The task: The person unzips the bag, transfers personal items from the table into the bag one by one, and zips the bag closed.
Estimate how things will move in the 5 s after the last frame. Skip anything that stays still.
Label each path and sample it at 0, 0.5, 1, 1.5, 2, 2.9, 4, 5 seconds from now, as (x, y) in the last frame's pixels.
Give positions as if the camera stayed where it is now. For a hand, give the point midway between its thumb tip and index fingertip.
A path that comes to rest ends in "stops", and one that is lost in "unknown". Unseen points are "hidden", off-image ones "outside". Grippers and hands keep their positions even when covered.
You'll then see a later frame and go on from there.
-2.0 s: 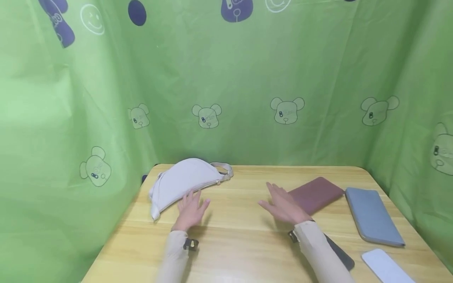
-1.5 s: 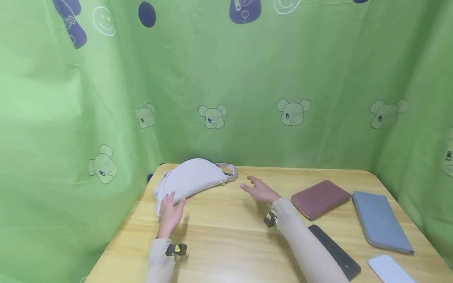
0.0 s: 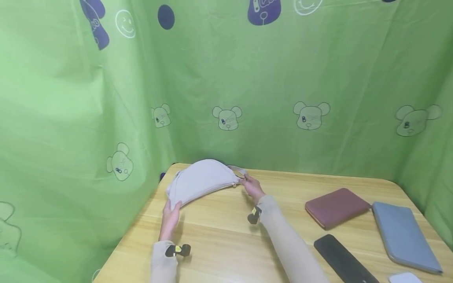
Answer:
light gray waist bag: (203, 179) (203, 179) (203, 179) (206, 181) (207, 181) (220, 183) (236, 185) (232, 184)
left hand: (185, 199) (185, 199) (184, 199) (186, 199) (187, 198) (197, 198) (239, 175) (271, 197)
right hand: (254, 176) (249, 177) (248, 181) (254, 181) (252, 182) (266, 189) (280, 192) (282, 189)

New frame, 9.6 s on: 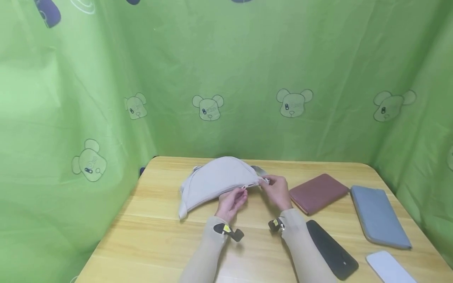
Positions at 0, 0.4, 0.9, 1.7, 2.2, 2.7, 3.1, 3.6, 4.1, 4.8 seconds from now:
light gray waist bag: (220, 176) (221, 176) (221, 176) (224, 175) (225, 175) (226, 175) (227, 173) (228, 173) stops
left hand: (255, 188) (254, 188) (253, 188) (251, 188) (251, 188) (251, 188) (248, 188) (249, 188) (247, 188) (245, 187)
right hand: (270, 179) (270, 179) (271, 179) (274, 178) (276, 177) (276, 177) (278, 177) (278, 177) (281, 177) (283, 176)

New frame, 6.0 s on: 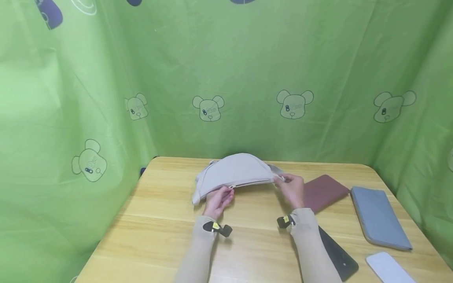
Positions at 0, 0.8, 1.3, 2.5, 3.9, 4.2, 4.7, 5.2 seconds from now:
light gray waist bag: (236, 171) (239, 171) (240, 171) (243, 171) stops
left hand: (241, 187) (240, 188) (240, 187) (235, 187) (228, 188) (228, 188) (226, 189) (222, 189)
right hand: (287, 176) (290, 176) (291, 176) (294, 175) (297, 175) stops

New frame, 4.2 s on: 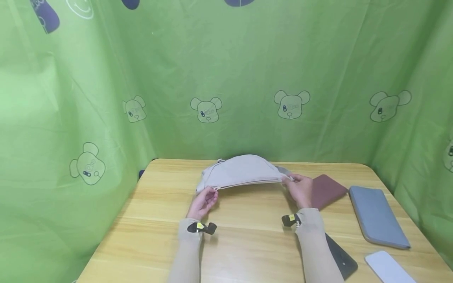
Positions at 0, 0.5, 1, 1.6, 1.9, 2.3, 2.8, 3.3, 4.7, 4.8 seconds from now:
light gray waist bag: (243, 172) (243, 172) (243, 173) (242, 173) (241, 173) (240, 173) (241, 175) (244, 174) (236, 177) (235, 177)
left hand: (226, 189) (225, 190) (221, 190) (216, 190) (213, 191) (214, 197) (210, 185) (232, 194) (226, 194) (226, 194)
right hand: (295, 176) (296, 176) (297, 177) (296, 178) (295, 177) (291, 178) (292, 178) (292, 179) (307, 174) (312, 173)

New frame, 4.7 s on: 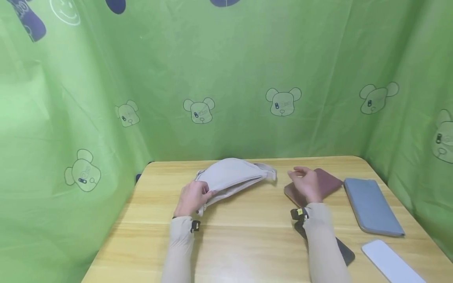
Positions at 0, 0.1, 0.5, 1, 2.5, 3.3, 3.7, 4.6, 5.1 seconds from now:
maroon wallet: (322, 184) (322, 184) (322, 184) (311, 190) (307, 189) (304, 183) (295, 184) (266, 197) (253, 208)
right hand: (302, 169) (306, 168) (324, 166) (342, 178) (333, 184) (330, 178) (322, 177) (294, 185) (280, 195)

